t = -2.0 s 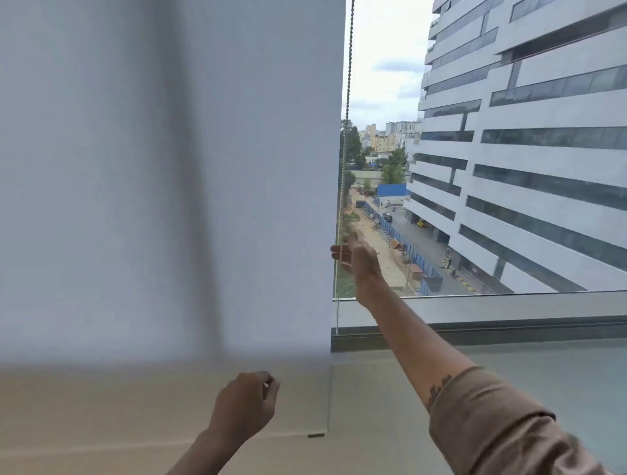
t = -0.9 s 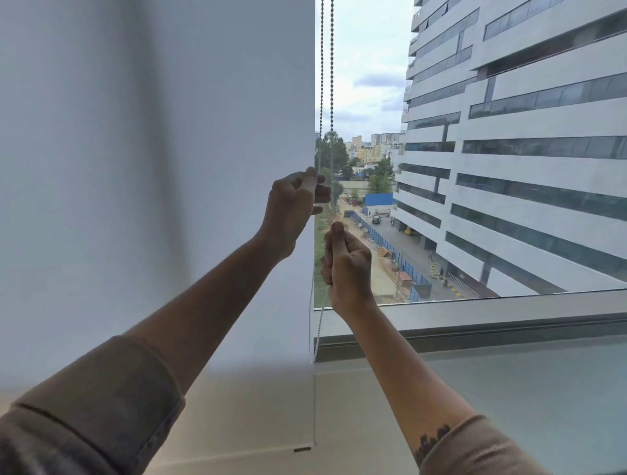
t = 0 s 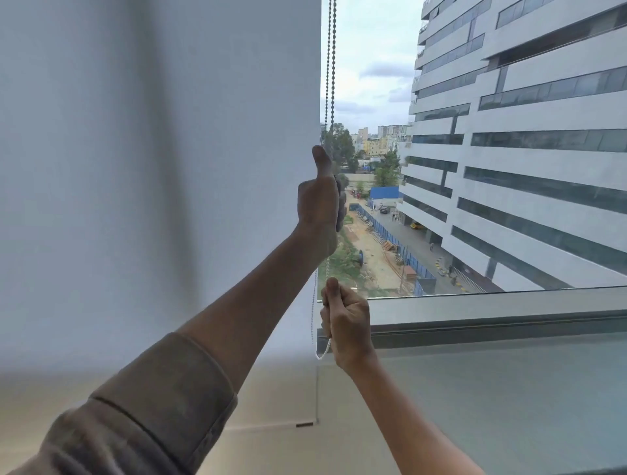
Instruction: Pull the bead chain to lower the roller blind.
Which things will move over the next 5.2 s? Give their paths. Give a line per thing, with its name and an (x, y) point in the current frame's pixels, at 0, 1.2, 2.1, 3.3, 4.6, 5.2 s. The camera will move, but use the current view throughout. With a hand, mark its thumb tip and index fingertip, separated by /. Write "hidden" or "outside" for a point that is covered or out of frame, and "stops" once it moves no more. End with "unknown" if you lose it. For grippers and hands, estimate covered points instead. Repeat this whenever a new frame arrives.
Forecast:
white bead chain loop: (329, 206) (338, 184) (333, 183) (319, 175) (336, 161) (339, 172)
white roller blind: (160, 215) (143, 203) (139, 193) (133, 168) (130, 141) (129, 130)
left hand: (319, 151)/(338, 201) (330, 259)/(323, 305) (289, 261)/(310, 262) (312, 141)/(312, 194) (327, 289)/(315, 332) (304, 277)/(328, 300)
right hand: (330, 280)/(330, 306) (346, 91)/(323, 101) (342, 166)/(337, 200) (328, 279)/(314, 300) (341, 108)/(322, 123) (345, 153)/(333, 174)

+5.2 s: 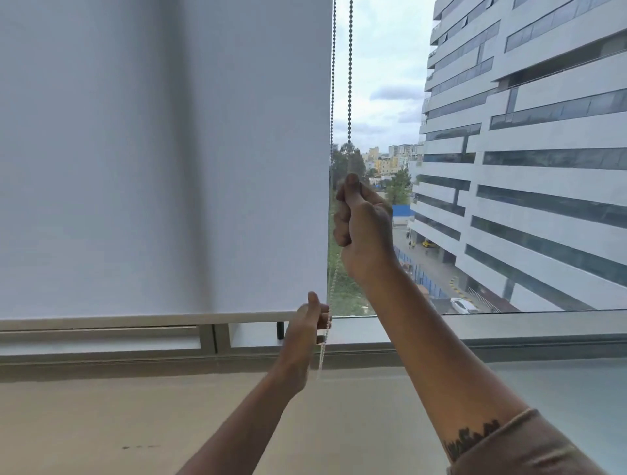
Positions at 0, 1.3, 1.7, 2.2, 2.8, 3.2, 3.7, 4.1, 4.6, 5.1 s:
white bead chain loop: (345, 196) (334, 204) (332, 200) (333, 204) (332, 199) (335, 198) (328, 200) (328, 194) (333, 192) (336, 194)
white roller blind: (165, 162) (167, 127) (158, 115) (153, 106) (140, 98) (143, 89) (143, 74) (146, 64) (145, 45) (142, 26)
left hand: (313, 291)/(335, 314) (330, 179)/(348, 225) (329, 224)/(335, 270) (330, 262)/(324, 308) (331, 296)/(330, 347) (308, 304)/(338, 330) (299, 150)/(332, 176) (311, 114)/(329, 164) (323, 194)/(331, 244) (331, 258)/(332, 299)
right hand: (350, 180)/(339, 198) (331, 322)/(324, 345) (336, 310)/(327, 291) (341, 152)/(320, 160) (333, 155)/(325, 174) (336, 195)/(327, 216) (326, 258)/(318, 280) (321, 291)/(317, 316) (334, 283)/(322, 290) (345, 162)/(317, 168)

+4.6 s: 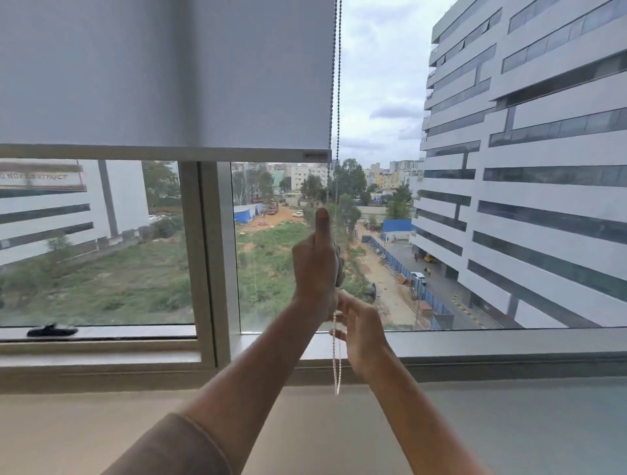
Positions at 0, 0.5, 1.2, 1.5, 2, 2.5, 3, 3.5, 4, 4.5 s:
white roller blind: (166, 80) (163, 63) (158, 46) (166, 42) (161, 27) (170, 12) outside hidden hidden hidden
left hand: (324, 212)/(331, 259) (331, 273)/(332, 312) (338, 332)/(341, 374) (315, 298)/(342, 324) (307, 176)/(337, 197) (315, 140)/(329, 186) (329, 194)/(329, 237) (327, 237)/(335, 280) (334, 285)/(322, 325) (334, 329)/(339, 369)
right hand: (334, 296)/(322, 303) (345, 182)/(319, 188) (348, 178)/(339, 197) (343, 201)/(333, 221) (330, 263)/(322, 284) (321, 309)/(317, 333) (339, 295)/(321, 307) (343, 188)/(323, 195) (344, 150)/(323, 159) (345, 188)/(337, 218)

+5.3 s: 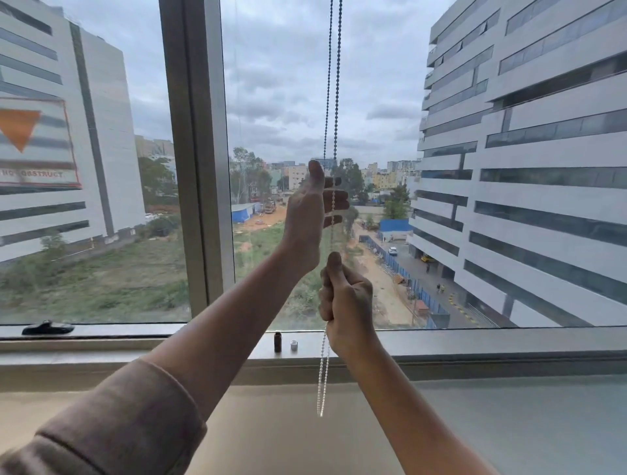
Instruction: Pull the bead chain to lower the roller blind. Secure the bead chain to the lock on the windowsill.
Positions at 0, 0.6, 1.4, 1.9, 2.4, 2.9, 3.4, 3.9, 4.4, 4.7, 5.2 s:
white bead chain loop: (330, 215) (327, 209) (330, 208) (329, 211) (340, 205) (346, 201) (335, 204) (344, 202) (354, 215) (356, 236) (334, 241)
left hand: (311, 166)/(340, 186) (315, 162)/(320, 202) (324, 239)/(341, 276) (330, 296)/(326, 339) (333, 321)/(339, 361) (317, 292)/(340, 321) (313, 140)/(344, 157) (356, 148)/(374, 155) (356, 191)/(368, 193) (336, 249)/(341, 245) (281, 350)/(275, 347)
right hand: (332, 256)/(325, 284) (320, 306)/(319, 334) (348, 200)/(327, 212) (339, 151)/(318, 159) (350, 157)/(339, 178) (359, 152)/(346, 175) (351, 157)/(336, 179) (361, 161)/(351, 190) (359, 222)/(347, 224) (357, 272)/(349, 278) (342, 326)/(334, 330)

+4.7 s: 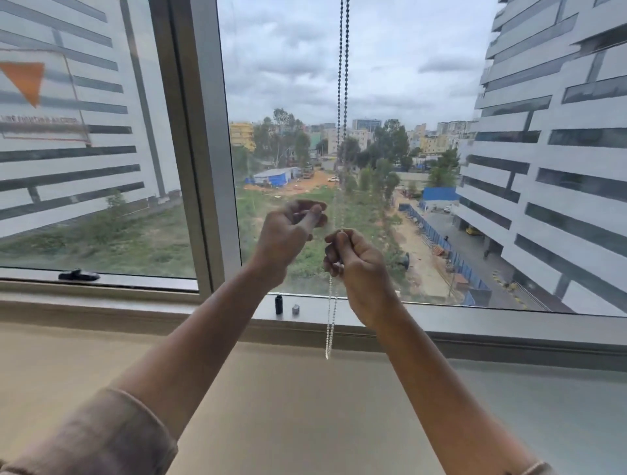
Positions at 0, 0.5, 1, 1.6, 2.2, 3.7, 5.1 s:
white bead chain loop: (339, 196) (328, 203) (335, 207) (351, 205) (351, 208) (362, 227) (341, 222)
black chain lock body: (279, 305) (279, 305) (279, 305) (279, 302) (300, 328) (292, 310) (268, 297)
small silver-gray lock cap: (296, 309) (296, 309) (296, 309) (296, 309) (296, 309) (296, 309) (284, 276)
left hand: (317, 210)/(323, 207) (273, 313)/(268, 310) (282, 308)/(274, 297) (282, 308)/(283, 300) (301, 334)/(303, 313) (294, 313)/(293, 301) (269, 300)/(267, 287)
right hand: (339, 238)/(327, 243) (329, 295)/(320, 298) (319, 304)/(313, 306) (319, 306)/(312, 307) (315, 308)/(307, 309) (319, 322)/(314, 312) (285, 281)/(284, 270)

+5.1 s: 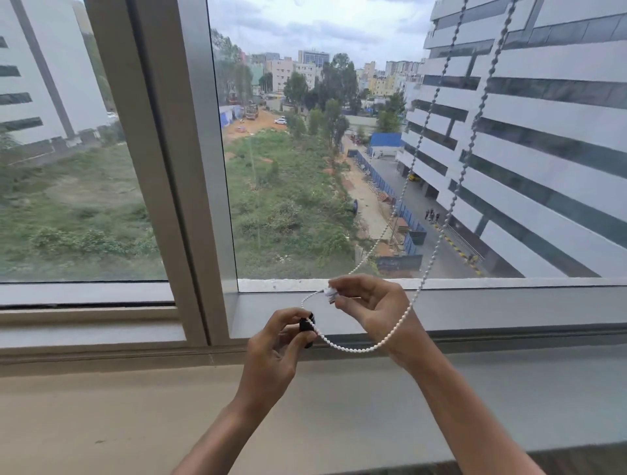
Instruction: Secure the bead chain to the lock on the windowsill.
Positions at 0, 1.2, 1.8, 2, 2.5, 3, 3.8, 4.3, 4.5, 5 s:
white bead chain loop: (426, 206) (450, 213) (463, 214) (464, 215) (471, 215) (460, 214) (471, 211) (459, 215) (470, 217) (475, 216)
black chain lock body: (308, 329) (341, 343) (342, 346) (343, 348) (346, 347) (351, 346) (353, 340) (356, 347) stops
small silver-gray lock cap: (330, 293) (339, 322) (341, 326) (342, 328) (345, 329) (353, 330) (352, 323) (355, 329) (358, 332) (356, 334)
left hand: (309, 331)/(306, 313) (346, 349)/(325, 317) (347, 353)/(323, 319) (348, 354)/(322, 320) (351, 353)/(324, 317) (356, 353)/(327, 313) (358, 341)/(329, 308) (355, 350)/(336, 309) (357, 352)/(338, 303) (353, 351)/(334, 303)
right hand: (334, 301)/(332, 284) (357, 323)/(343, 311) (358, 323)/(344, 313) (360, 325)/(344, 318) (366, 324)/(344, 318) (373, 318)/(350, 319) (359, 341)/(344, 317) (372, 313)/(353, 313) (371, 317)/(354, 317) (365, 320)/(353, 320)

